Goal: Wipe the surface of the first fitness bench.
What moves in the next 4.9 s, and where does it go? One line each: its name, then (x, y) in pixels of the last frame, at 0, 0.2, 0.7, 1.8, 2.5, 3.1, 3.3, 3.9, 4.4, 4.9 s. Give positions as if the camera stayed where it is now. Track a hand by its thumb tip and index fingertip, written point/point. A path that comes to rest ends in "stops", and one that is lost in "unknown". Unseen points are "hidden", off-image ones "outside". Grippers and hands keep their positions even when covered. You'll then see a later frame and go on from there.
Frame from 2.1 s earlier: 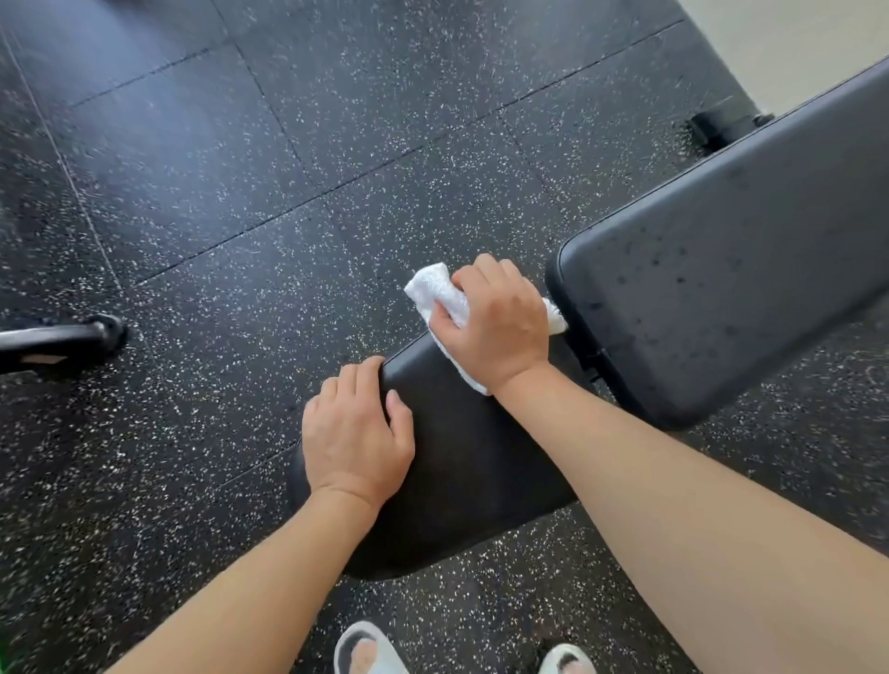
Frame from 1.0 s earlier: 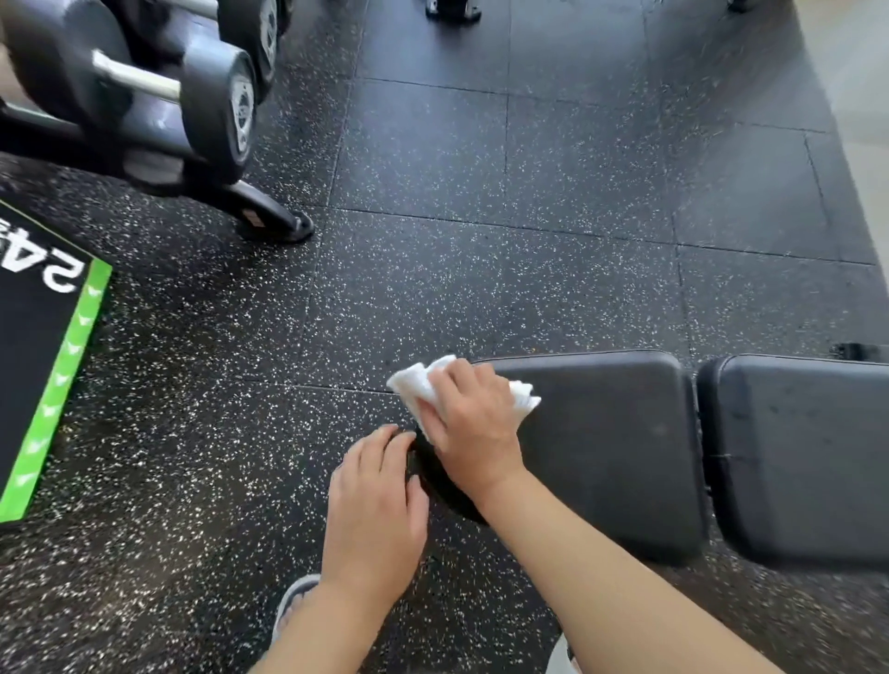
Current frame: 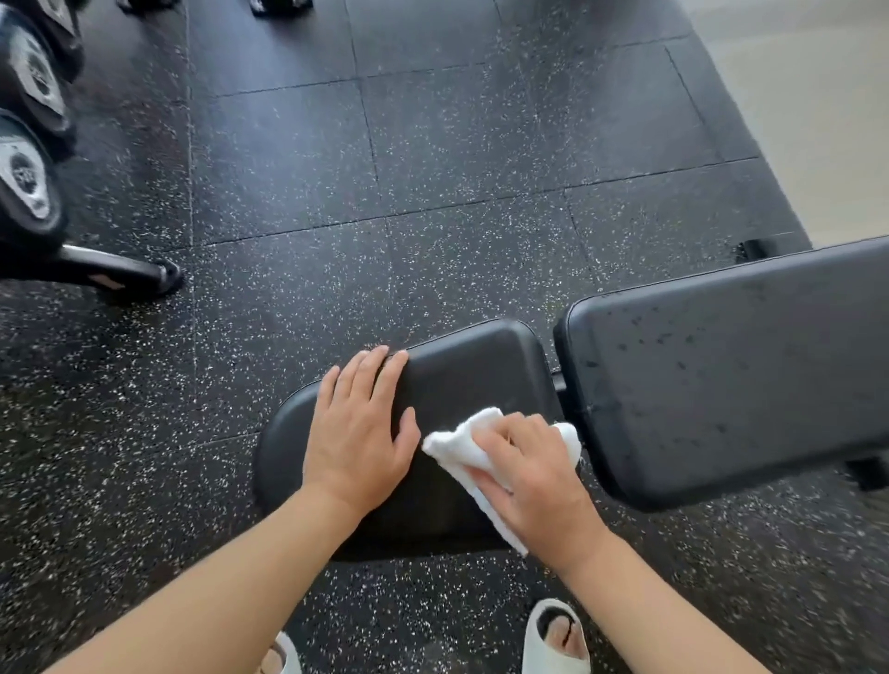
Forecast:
white cleaning cloth: (479, 447) (500, 361) (480, 313) (234, 445) (454, 366) (464, 425) (518, 394) (627, 437) (584, 386) (565, 310)
left hand: (405, 412)/(395, 359) (407, 411)/(397, 359) (407, 420)/(397, 363) (145, 553)/(161, 504) (301, 525)/(316, 483) (357, 500)/(372, 473) (419, 482)/(436, 457) (528, 409)/(521, 366) (530, 402)/(517, 358) (531, 404)/(519, 358)
right hand: (472, 452)/(477, 438) (497, 356)/(504, 347) (477, 309)/(488, 319) (211, 461)/(244, 467) (447, 364)/(468, 356) (460, 421)/(473, 411) (519, 387)/(530, 382) (629, 438)/(635, 429) (584, 387)/(589, 371) (561, 306)/(580, 309)

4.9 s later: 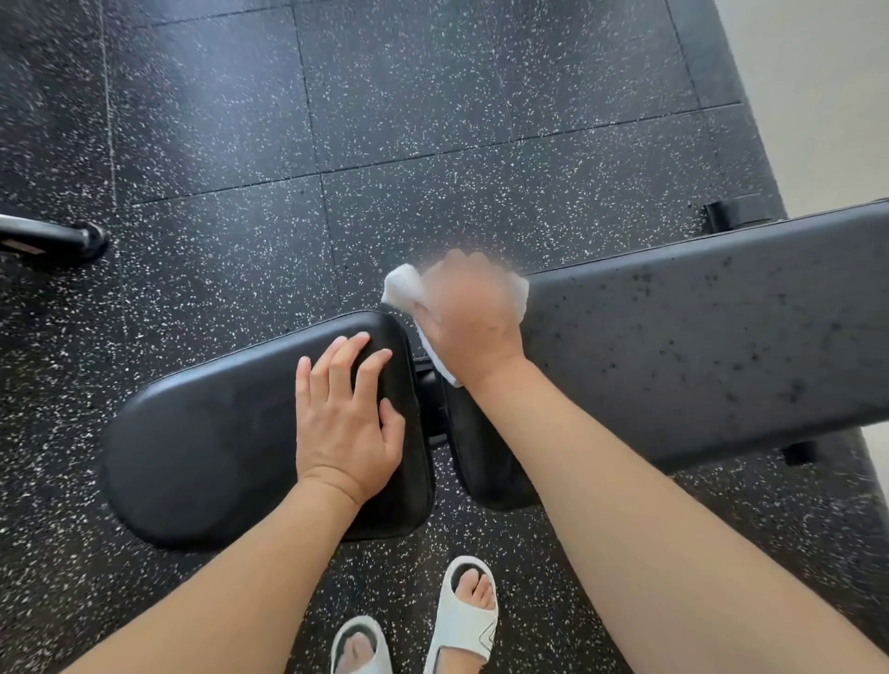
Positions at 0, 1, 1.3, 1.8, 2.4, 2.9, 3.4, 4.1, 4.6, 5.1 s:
white cleaning cloth: (431, 303) (420, 295) (431, 313) (537, 469) (419, 306) (587, 254) (440, 287) (454, 273) (589, 247) (494, 414)
left hand: (384, 403)/(379, 353) (382, 400)/(378, 353) (384, 401)/(374, 355) (419, 406)/(389, 367) (411, 408)/(379, 367) (412, 409)/(378, 371) (414, 405)/(376, 373) (412, 407)/(379, 370) (414, 405)/(381, 366) (412, 404)/(386, 365)
right hand: (426, 298)/(446, 302) (409, 293)/(435, 294) (417, 314)/(438, 310) (533, 470)/(540, 460) (410, 309)/(440, 305) (566, 242)/(605, 255) (428, 270)/(457, 289) (445, 263)/(467, 275) (587, 242)/(608, 253) (486, 406)/(508, 399)

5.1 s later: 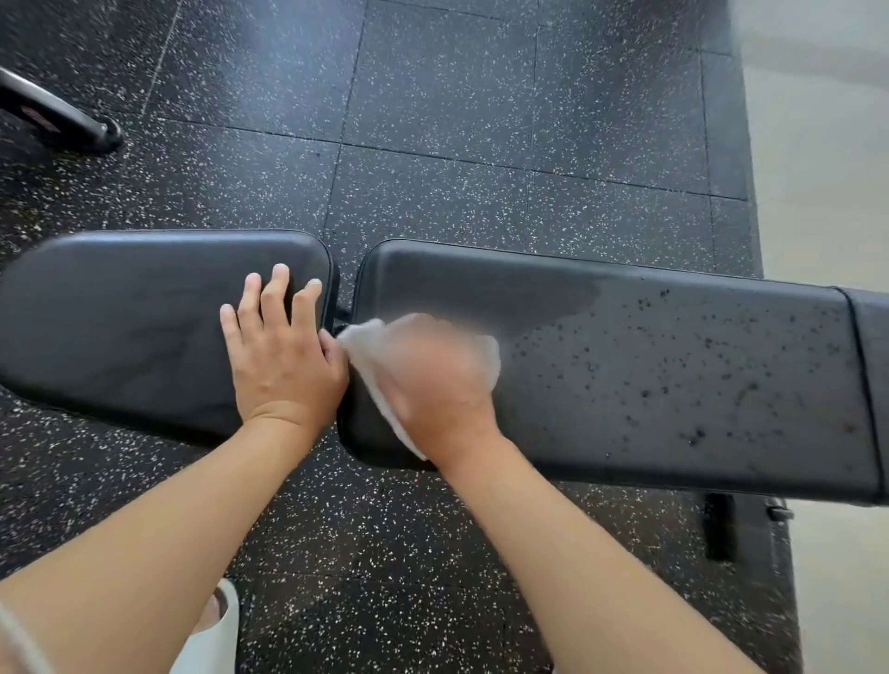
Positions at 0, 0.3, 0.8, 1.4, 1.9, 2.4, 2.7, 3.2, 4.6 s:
white cleaning cloth: (389, 361) (547, 276) (514, 415) (422, 309) (521, 423) (342, 437) (491, 456) (562, 383) (577, 318)
left hand: (318, 334)/(304, 287) (317, 336)/(303, 286) (317, 335)/(304, 285) (316, 337)/(304, 287) (318, 338)/(307, 287) (290, 349)/(316, 309) (328, 364)/(342, 322) (542, 299)/(548, 251) (554, 301)/(549, 252)
right hand: (383, 349)/(408, 352) (538, 264)/(560, 273) (512, 399)/(525, 409) (417, 301)/(439, 300) (507, 425)/(522, 404) (370, 443)/(342, 443) (502, 488)/(488, 463) (563, 376)/(577, 369) (579, 310)/(586, 303)

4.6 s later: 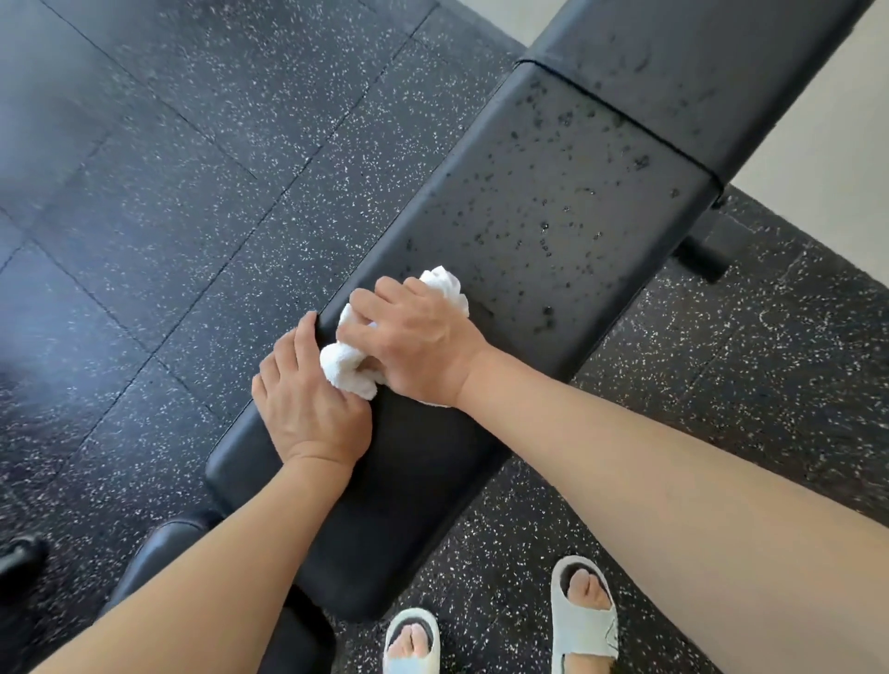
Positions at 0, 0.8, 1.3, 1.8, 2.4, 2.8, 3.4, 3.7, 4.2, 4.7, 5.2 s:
white cleaning cloth: (375, 347) (430, 517) (550, 378) (428, 534) (497, 422) (422, 418) (330, 298) (402, 368) (358, 283) (390, 261) (212, 430)
left hand: (346, 359)/(307, 320) (325, 356)/(306, 317) (324, 357)/(309, 321) (330, 363)/(310, 321) (331, 361)/(307, 320) (333, 365)/(308, 322) (334, 363)/(309, 329) (332, 362)/(304, 321) (334, 363)/(304, 322) (334, 364)/(309, 324) (237, 492)/(215, 451)
right hand: (367, 344)/(367, 328) (420, 509)/(439, 496) (552, 374)/(570, 370) (422, 534)/(447, 518) (493, 417)/(507, 408) (420, 409)/(433, 405) (328, 294)/(343, 292) (393, 357)/(410, 349) (355, 280)/(373, 276) (377, 255)/(397, 247) (208, 437)/(226, 433)

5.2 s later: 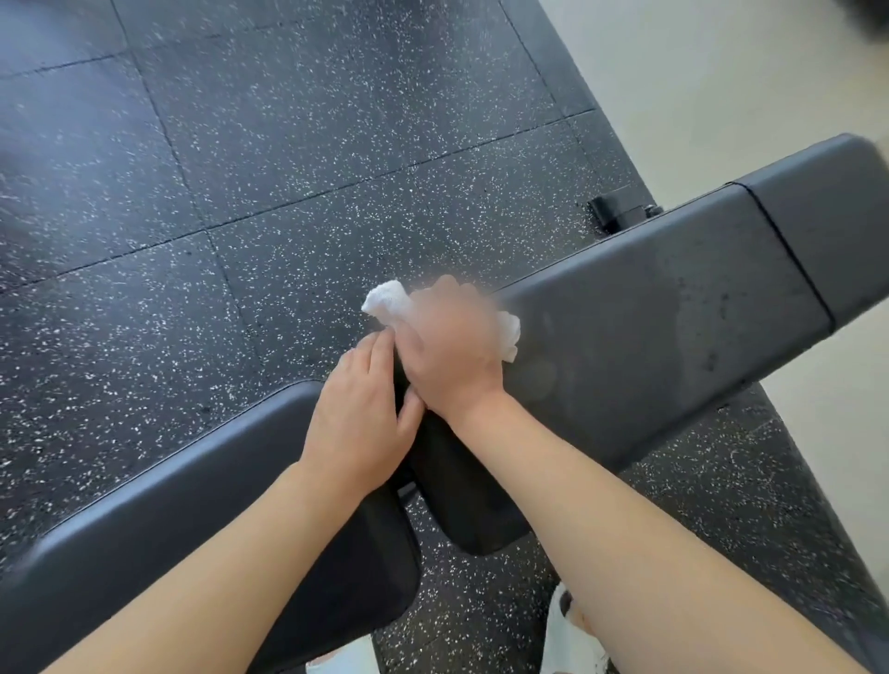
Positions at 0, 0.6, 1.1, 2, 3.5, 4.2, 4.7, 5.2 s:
white cleaning cloth: (414, 317) (476, 329) (650, 375) (610, 222) (665, 291) (684, 346) (602, 245) (620, 223)
left hand: (413, 382)/(398, 337) (443, 399)/(421, 346) (583, 339)/(566, 294) (597, 281)/(573, 252) (597, 280)/(574, 250) (599, 280)/(575, 250) (595, 283)/(563, 266) (591, 285)/(562, 257)
right hand: (408, 321)/(423, 326) (476, 320)/(484, 317) (660, 361)/(649, 365) (603, 221)/(623, 222) (662, 279)/(665, 280) (685, 339)/(677, 335) (594, 239)/(610, 249) (609, 205)/(619, 217)

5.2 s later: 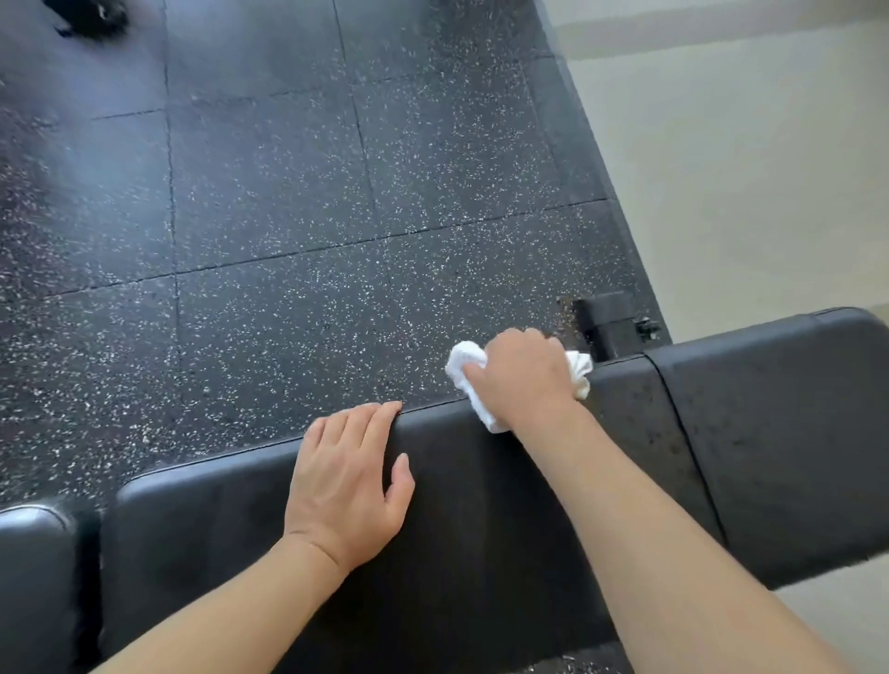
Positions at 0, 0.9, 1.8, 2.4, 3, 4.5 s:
white cleaning cloth: (489, 375) (405, 401) (136, 467) (334, 416) (573, 351) (596, 355)
left hand: (397, 458)/(388, 410) (400, 459)/(382, 427) (59, 576)/(82, 535) (234, 516)/(243, 451) (479, 419)/(458, 401) (485, 421)/(466, 399)
right hand: (473, 354)/(495, 365) (390, 380)/(408, 390) (90, 462)/(128, 461) (313, 391)/(353, 402) (570, 329)/(586, 345) (595, 350)/(603, 361)

